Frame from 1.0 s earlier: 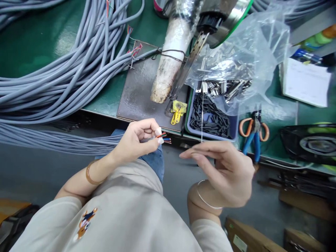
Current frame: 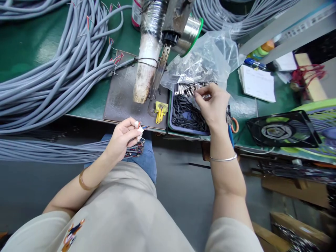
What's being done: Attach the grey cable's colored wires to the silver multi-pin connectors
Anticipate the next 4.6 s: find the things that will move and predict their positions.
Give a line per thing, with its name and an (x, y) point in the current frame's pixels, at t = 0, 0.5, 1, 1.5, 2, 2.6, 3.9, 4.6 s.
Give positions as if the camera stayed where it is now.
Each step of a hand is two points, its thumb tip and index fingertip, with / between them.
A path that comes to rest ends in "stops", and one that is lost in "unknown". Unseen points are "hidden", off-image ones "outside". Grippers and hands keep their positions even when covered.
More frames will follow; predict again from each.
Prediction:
grey cable with colored wire ends: (136, 131) (134, 133) (135, 132) (133, 130) (136, 125) (137, 125) (136, 119) (135, 119)
silver multi-pin connector: hidden hidden hidden (196, 97) (165, 126) (156, 120) (152, 116) (151, 114)
left hand: (145, 131)/(137, 129) (143, 133)/(135, 131) (143, 132)/(135, 130) (141, 130)/(134, 128) (146, 125)/(138, 123) (147, 125)/(139, 124) (146, 117)/(139, 118) (147, 116)/(138, 118)
right hand: (194, 97)/(194, 98) (192, 101)/(195, 101) (190, 99)/(192, 99) (200, 98)/(201, 97) (167, 134)/(165, 133) (160, 128)/(161, 127) (155, 125)/(156, 126) (154, 123)/(155, 126)

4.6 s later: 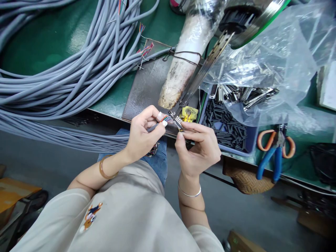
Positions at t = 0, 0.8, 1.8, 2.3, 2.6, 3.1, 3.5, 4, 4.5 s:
grey cable with colored wire ends: (156, 124) (157, 127) (159, 126) (158, 125) (158, 127) (154, 132) (156, 136) (158, 135) (157, 132)
silver multi-pin connector: (176, 121) (176, 123) (176, 119) (174, 118) (174, 120) (170, 134) (173, 137) (174, 137) (171, 131)
left hand: (171, 123)/(160, 124) (173, 128)/(163, 125) (172, 124)/(164, 123) (170, 124)/(163, 123) (170, 126)/(163, 124) (159, 135)/(163, 129) (160, 142)/(164, 134) (165, 140)/(167, 132) (172, 135)/(161, 130)
right hand: (178, 132)/(179, 136) (179, 133)/(181, 136) (176, 128)/(177, 131) (175, 127)/(176, 129) (174, 131)/(177, 134) (175, 136)/(176, 142) unknown

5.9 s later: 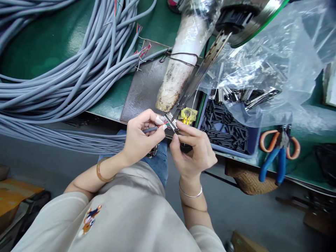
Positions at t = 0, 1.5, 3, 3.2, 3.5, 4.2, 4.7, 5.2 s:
grey cable with colored wire ends: (155, 128) (155, 137) (148, 138) (149, 139) (152, 138) (154, 134) (155, 129) (154, 126)
silver multi-pin connector: (172, 123) (172, 134) (168, 138) (168, 138) (167, 135) (168, 128) (169, 121) (170, 121)
left hand: (167, 126)/(161, 128) (159, 143)/(166, 136) (154, 146)/(152, 142) (153, 145)/(157, 138) (162, 142)/(156, 139) (166, 136)/(160, 136) (166, 127)/(159, 129) (168, 123)/(162, 127)
right hand: (172, 134)/(175, 138) (178, 138)/(181, 142) unknown

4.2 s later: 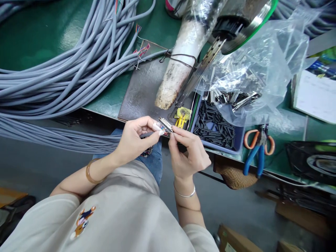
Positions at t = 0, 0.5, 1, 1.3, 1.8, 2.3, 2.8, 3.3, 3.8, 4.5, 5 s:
grey cable with colored wire ends: (152, 131) (153, 127) (154, 123) (154, 125) (155, 126) (155, 125) (154, 125) (155, 125) (155, 127) (150, 147) (154, 146)
silver multi-pin connector: (166, 125) (168, 119) (169, 118) (168, 119) (169, 117) (168, 116) (166, 116) (166, 116) (165, 118) (166, 143) (169, 139)
left hand: (165, 133)/(158, 133) (164, 124)/(158, 126) (166, 121)/(161, 124) (164, 124)/(161, 128) (162, 123)/(164, 129) (161, 123)/(165, 127) (161, 123)/(163, 127) (162, 122)/(163, 127) (161, 126)/(162, 131) (165, 150)/(166, 141) (163, 147)/(166, 151)
right hand: (170, 134)/(171, 136) (170, 131)/(173, 135) (169, 128)/(173, 131) (170, 129)/(173, 133) (171, 125)/(173, 128) (170, 124)/(173, 127) (169, 124)/(171, 127) (168, 125)/(171, 126) (168, 128)/(169, 131) (166, 137)/(170, 142) (172, 136)/(175, 140)

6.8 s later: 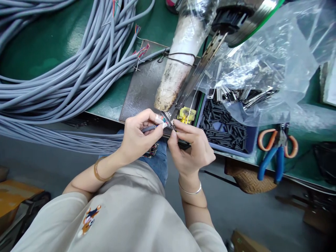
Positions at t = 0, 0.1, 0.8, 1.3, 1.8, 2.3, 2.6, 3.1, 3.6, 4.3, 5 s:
grey cable with colored wire ends: (154, 127) (154, 128) (154, 126) (153, 133) (150, 141) (152, 160) (155, 203) (154, 139) (154, 137) (153, 143) (152, 142)
silver multi-pin connector: (169, 120) (168, 120) (170, 120) (171, 131) (167, 135) (168, 165) (168, 216) (169, 133) (169, 128) (170, 134) (169, 133)
black heat-shrink sleeve: hidden hidden hidden hidden hidden hidden hidden (234, 129) (171, 142) (171, 145) (168, 144)
thin silver solder wire: (193, 102) (192, 101) (189, 103) (195, 109) (200, 116) (206, 124) hidden hidden hidden hidden hidden
left hand: (167, 124)/(160, 127) (167, 124)/(160, 128) (166, 125)/(161, 127) (164, 130)/(163, 138) (156, 145)/(162, 139) (158, 169)/(159, 170) (163, 209)/(152, 211) (161, 148)/(156, 144) (164, 144)/(157, 140) (160, 148)/(164, 139) (166, 146)/(160, 144)

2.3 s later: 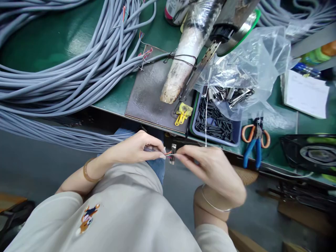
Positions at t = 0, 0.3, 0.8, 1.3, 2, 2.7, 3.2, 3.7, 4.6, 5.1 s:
grey cable with colored wire ends: (158, 150) (166, 183) (160, 130) (160, 129) (159, 135) (158, 133) (157, 127) (158, 121) (160, 117) (162, 124)
silver multi-pin connector: (173, 153) (179, 191) (173, 125) (173, 120) (174, 125) (173, 124) (170, 121) (171, 114) (171, 112) (173, 118)
black heat-shrink sleeve: hidden hidden (226, 120) (175, 133) (175, 135) (173, 134) (172, 132) hidden hidden hidden
left hand: (164, 157)/(164, 159) (174, 186)/(165, 190) (166, 138)/(161, 135) (169, 134)/(163, 131) (165, 139)/(168, 131) (171, 135)/(165, 135) (168, 131)/(159, 129) (169, 123)/(162, 121) (171, 120)/(161, 119) (175, 129)/(163, 125)
right hand: (180, 151)/(182, 157) (209, 118)/(209, 119) (231, 115)/(226, 119) (181, 133)/(177, 134) (178, 135)/(176, 136) (175, 137)/(175, 138) (176, 135)/(182, 131) (174, 126)/(176, 127) (205, 127)/(218, 117) (174, 128)/(176, 133)

